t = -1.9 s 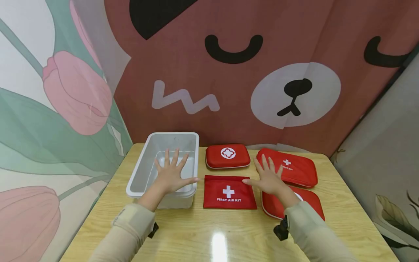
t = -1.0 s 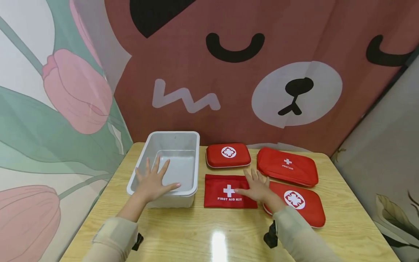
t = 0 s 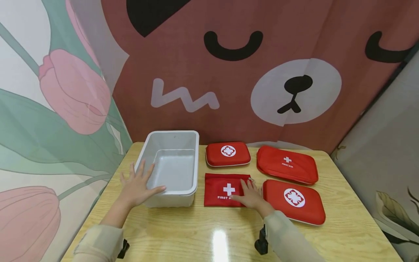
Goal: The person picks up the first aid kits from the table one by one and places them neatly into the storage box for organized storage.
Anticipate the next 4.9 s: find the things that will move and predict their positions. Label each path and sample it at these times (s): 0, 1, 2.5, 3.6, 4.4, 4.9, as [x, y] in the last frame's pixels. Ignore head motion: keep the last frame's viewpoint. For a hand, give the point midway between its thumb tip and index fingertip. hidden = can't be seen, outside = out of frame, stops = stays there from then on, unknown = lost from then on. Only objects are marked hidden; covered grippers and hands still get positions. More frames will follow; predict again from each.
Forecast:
flat red first aid kit zipper pouch: [230, 190] [230, 190] [225, 189] [227, 183] [230, 175] [231, 165]
left hand: [160, 176] [148, 179] [144, 180] stops
right hand: [238, 188] [245, 192] [248, 195] [253, 184] [257, 174] [261, 166]

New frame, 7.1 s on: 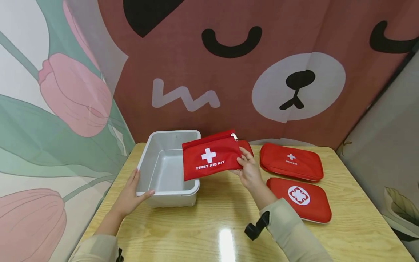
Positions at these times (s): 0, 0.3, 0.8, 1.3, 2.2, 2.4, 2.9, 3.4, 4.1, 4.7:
flat red first aid kit zipper pouch: [210, 156] [206, 157] [202, 158] [198, 160] [190, 164] [188, 164] [184, 166] [180, 168] [176, 171] [176, 176]
right hand: [241, 151] [236, 151] [232, 151] [226, 150] [214, 148] [211, 149] [204, 149] [195, 151] [188, 149] [184, 155]

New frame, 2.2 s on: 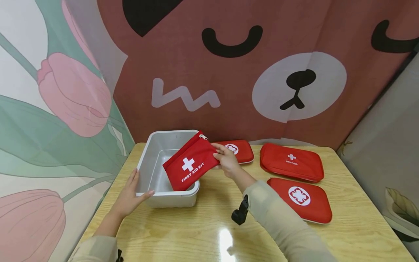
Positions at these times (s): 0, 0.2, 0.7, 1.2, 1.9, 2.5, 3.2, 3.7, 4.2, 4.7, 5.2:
flat red first aid kit zipper pouch: [190, 164] [188, 164] [184, 166] [180, 168] [176, 172] [176, 176] [175, 180] [175, 178] [175, 176] [174, 176] [178, 176]
right hand: [214, 149] [211, 149] [204, 149] [195, 151] [188, 150] [184, 156] [182, 161] [186, 158] [188, 158] stops

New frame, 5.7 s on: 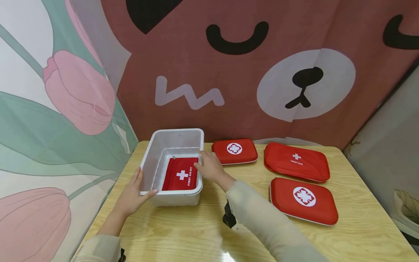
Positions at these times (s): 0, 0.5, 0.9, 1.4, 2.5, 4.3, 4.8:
right hand: [198, 158] [216, 165] [232, 170] [253, 174] [305, 193] [327, 210] unknown

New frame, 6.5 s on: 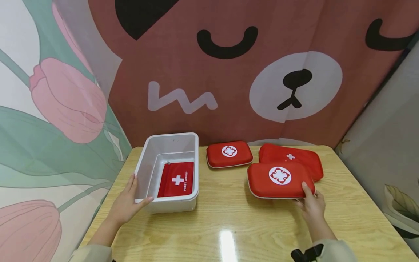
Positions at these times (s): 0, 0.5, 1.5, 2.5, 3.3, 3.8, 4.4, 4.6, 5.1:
large red hard-shell first aid case with round emblem: [280, 179] [261, 169] [225, 158] [209, 156] [201, 154] [197, 155] [192, 155] [191, 156] [184, 159]
right hand: [308, 186] [288, 172] [253, 158] [237, 152] [229, 150] [225, 149] [220, 148] [217, 147] [210, 149]

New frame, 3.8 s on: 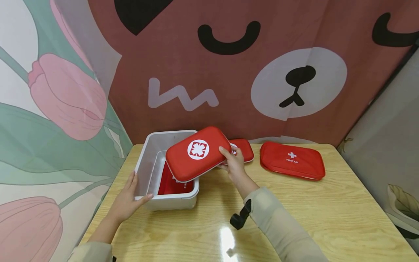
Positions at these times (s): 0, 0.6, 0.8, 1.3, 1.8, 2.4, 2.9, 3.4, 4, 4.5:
large red hard-shell first aid case with round emblem: [198, 153] [193, 153] [191, 154] [184, 157] [179, 160] [176, 164] [175, 168] [173, 172] [173, 177] [173, 179]
right hand: [225, 147] [220, 146] [218, 146] [211, 147] [205, 146] [197, 146] [194, 147] [189, 150] [183, 154] [181, 156]

